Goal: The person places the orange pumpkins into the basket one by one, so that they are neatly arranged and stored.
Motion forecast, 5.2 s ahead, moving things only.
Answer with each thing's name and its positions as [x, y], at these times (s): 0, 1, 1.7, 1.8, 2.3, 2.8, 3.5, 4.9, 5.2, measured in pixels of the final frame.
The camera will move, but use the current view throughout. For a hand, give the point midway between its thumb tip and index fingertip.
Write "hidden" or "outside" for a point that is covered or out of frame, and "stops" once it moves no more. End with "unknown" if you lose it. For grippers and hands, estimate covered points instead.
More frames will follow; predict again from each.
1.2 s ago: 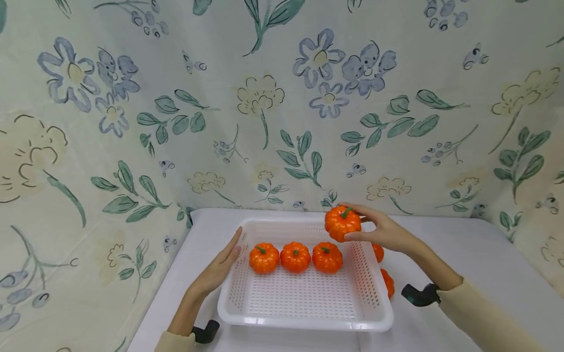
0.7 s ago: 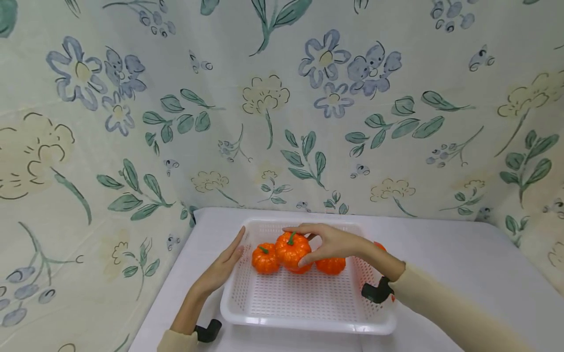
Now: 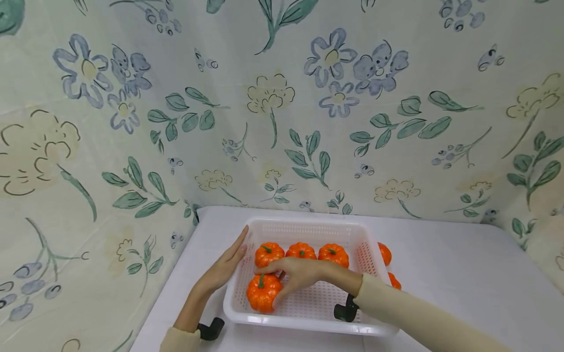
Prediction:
right hand: [267, 290] [277, 288] [349, 233] [361, 229] [390, 242] [385, 253] [397, 252] [398, 251] [403, 250]

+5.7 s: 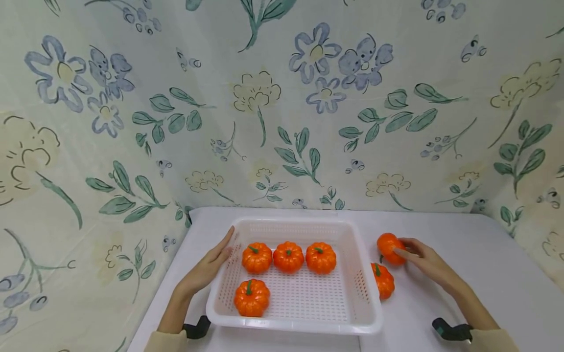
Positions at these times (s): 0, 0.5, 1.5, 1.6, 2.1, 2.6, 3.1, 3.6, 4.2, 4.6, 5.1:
small orange pumpkin: [391, 248] [373, 247] [374, 242] [373, 242] [386, 241] [391, 250] [394, 248] [394, 247] [404, 254] stops
right hand: [402, 245] [385, 237] [369, 244] [370, 243] [386, 237] [396, 243] [399, 244] [402, 245] [412, 254] [416, 258] [414, 250]

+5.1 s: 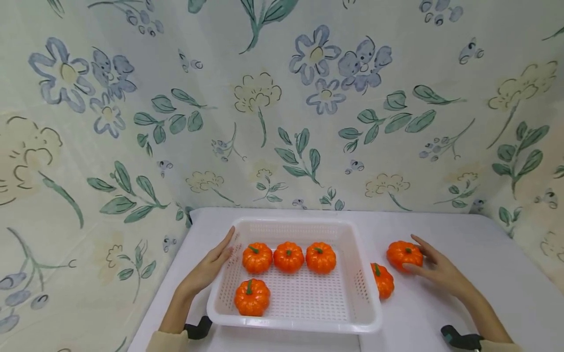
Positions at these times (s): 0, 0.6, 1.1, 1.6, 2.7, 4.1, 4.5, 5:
small orange pumpkin: [405, 256] [404, 251] [389, 228] [358, 227] [298, 263] [287, 297] stops
right hand: [413, 250] [408, 246] [395, 223] [362, 221] [296, 262] [294, 282] [351, 238] [390, 259]

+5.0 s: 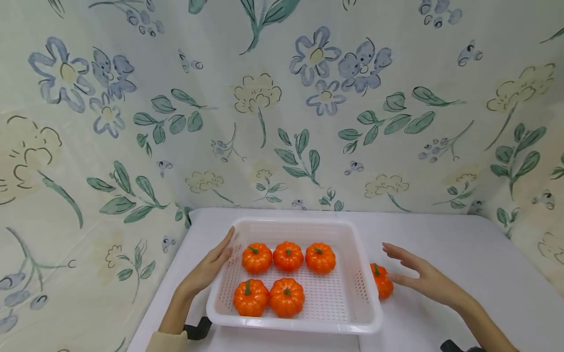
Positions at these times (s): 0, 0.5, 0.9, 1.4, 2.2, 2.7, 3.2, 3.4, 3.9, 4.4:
small orange pumpkin: [381, 282] [381, 282] [381, 279] [384, 279] [385, 268] [382, 233] [342, 234] [330, 243] [319, 275] [321, 291]
right hand: [389, 260] [381, 274] [381, 276] [394, 274] [390, 266] [388, 232] [348, 232] [335, 241] [323, 272] [325, 288]

